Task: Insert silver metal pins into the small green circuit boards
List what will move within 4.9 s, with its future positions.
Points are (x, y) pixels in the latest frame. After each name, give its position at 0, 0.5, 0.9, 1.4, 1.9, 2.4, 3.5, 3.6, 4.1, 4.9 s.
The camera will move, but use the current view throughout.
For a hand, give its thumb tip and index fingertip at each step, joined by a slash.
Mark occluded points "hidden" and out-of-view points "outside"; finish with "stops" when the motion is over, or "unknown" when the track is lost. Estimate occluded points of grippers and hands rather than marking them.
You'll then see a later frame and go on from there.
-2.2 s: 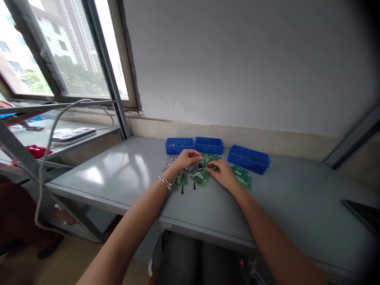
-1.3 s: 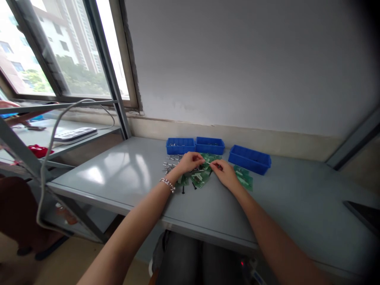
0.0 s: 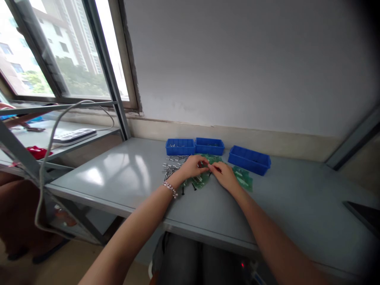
silver metal pin: (208, 165) (207, 165) (179, 140) (166, 141) (168, 144) (170, 146) hidden hidden hidden hidden
left hand: (208, 169)/(209, 165) (206, 166)/(208, 164) (181, 141)/(181, 140) (168, 141)/(167, 140) (169, 143)/(167, 142) (170, 145)/(167, 143) (199, 174)/(200, 172) (199, 174)/(202, 173) (198, 173)/(203, 172) (204, 170)/(207, 165)

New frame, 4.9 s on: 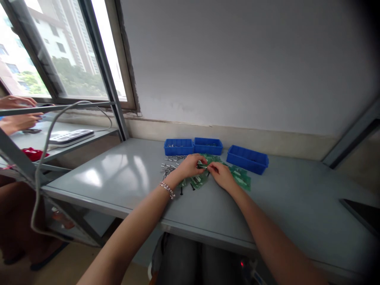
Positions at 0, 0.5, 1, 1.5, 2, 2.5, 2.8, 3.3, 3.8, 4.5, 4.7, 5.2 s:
silver metal pin: (205, 166) (205, 165) (205, 166) (206, 166) (198, 152) (165, 140) (166, 145) (167, 146) (167, 145) hidden hidden hidden
left hand: (203, 170)/(206, 165) (200, 168)/(202, 166) (201, 167)/(203, 167) (205, 170)/(206, 167) (198, 153)/(198, 153) (162, 139)/(162, 137) (165, 144)/(165, 143) (166, 145)/(165, 144) (165, 143)/(163, 142) (190, 172)/(192, 170) (189, 171)/(191, 171) (196, 163)/(198, 163)

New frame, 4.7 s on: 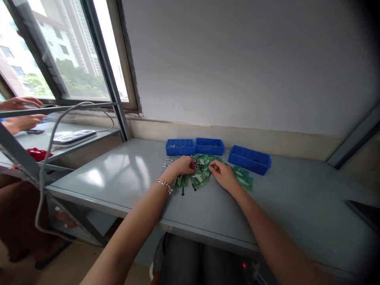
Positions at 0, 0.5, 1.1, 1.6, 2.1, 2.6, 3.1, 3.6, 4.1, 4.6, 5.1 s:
silver metal pin: hidden (198, 163) (207, 165) (209, 165) (208, 166) (210, 166) (187, 144) (169, 145) stops
left hand: (191, 171)/(193, 171) (198, 164)/(200, 164) (207, 166)/(206, 164) (209, 164)/(207, 163) (208, 165)/(208, 163) (211, 167)/(210, 165) (188, 145)/(188, 143) (168, 144)/(167, 143) stops

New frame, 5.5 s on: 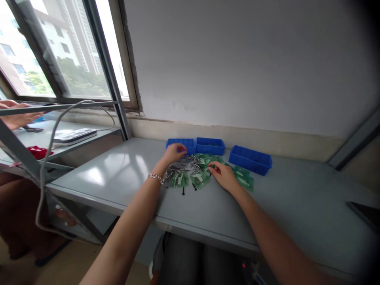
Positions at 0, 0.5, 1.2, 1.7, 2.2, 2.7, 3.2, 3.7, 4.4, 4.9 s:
silver metal pin: hidden hidden (207, 166) (210, 167) (197, 144) (166, 139) (170, 142) (170, 143) hidden hidden
left hand: (185, 153)/(185, 151) (192, 169)/(193, 169) (206, 167)/(207, 165) (211, 169)/(210, 166) (198, 143)/(197, 143) (165, 138)/(164, 138) (170, 140)/(169, 140) (169, 141)/(168, 141) (170, 138)/(169, 137) (195, 165)/(193, 165)

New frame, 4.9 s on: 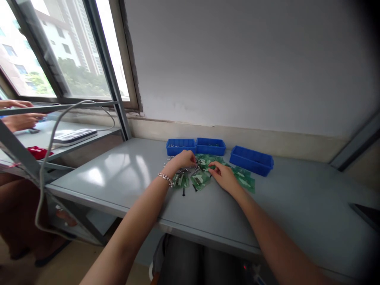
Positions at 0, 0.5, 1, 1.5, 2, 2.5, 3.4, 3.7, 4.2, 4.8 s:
silver metal pin: hidden hidden hidden (209, 164) (210, 163) (210, 164) (200, 147) (170, 138) (169, 143) (169, 144)
left hand: (195, 166)/(194, 166) (196, 172)/(195, 173) (203, 170)/(204, 170) (209, 164)/(210, 163) (209, 165)/(211, 161) (211, 165)/(211, 163) (201, 148)/(199, 147) (169, 137)/(168, 136) (169, 142)/(169, 141) (168, 141)/(167, 140)

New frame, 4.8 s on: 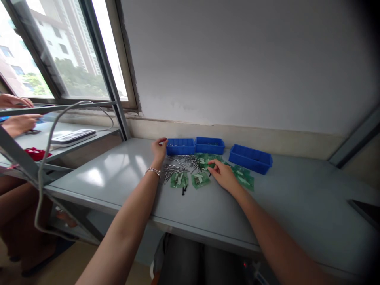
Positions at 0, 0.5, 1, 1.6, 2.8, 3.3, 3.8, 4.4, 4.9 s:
silver metal pin: hidden hidden hidden (209, 161) hidden (169, 143) hidden hidden hidden
left hand: (167, 140)/(167, 139) (191, 155)/(190, 154) (193, 169)/(194, 169) (209, 163)/(208, 161) unknown

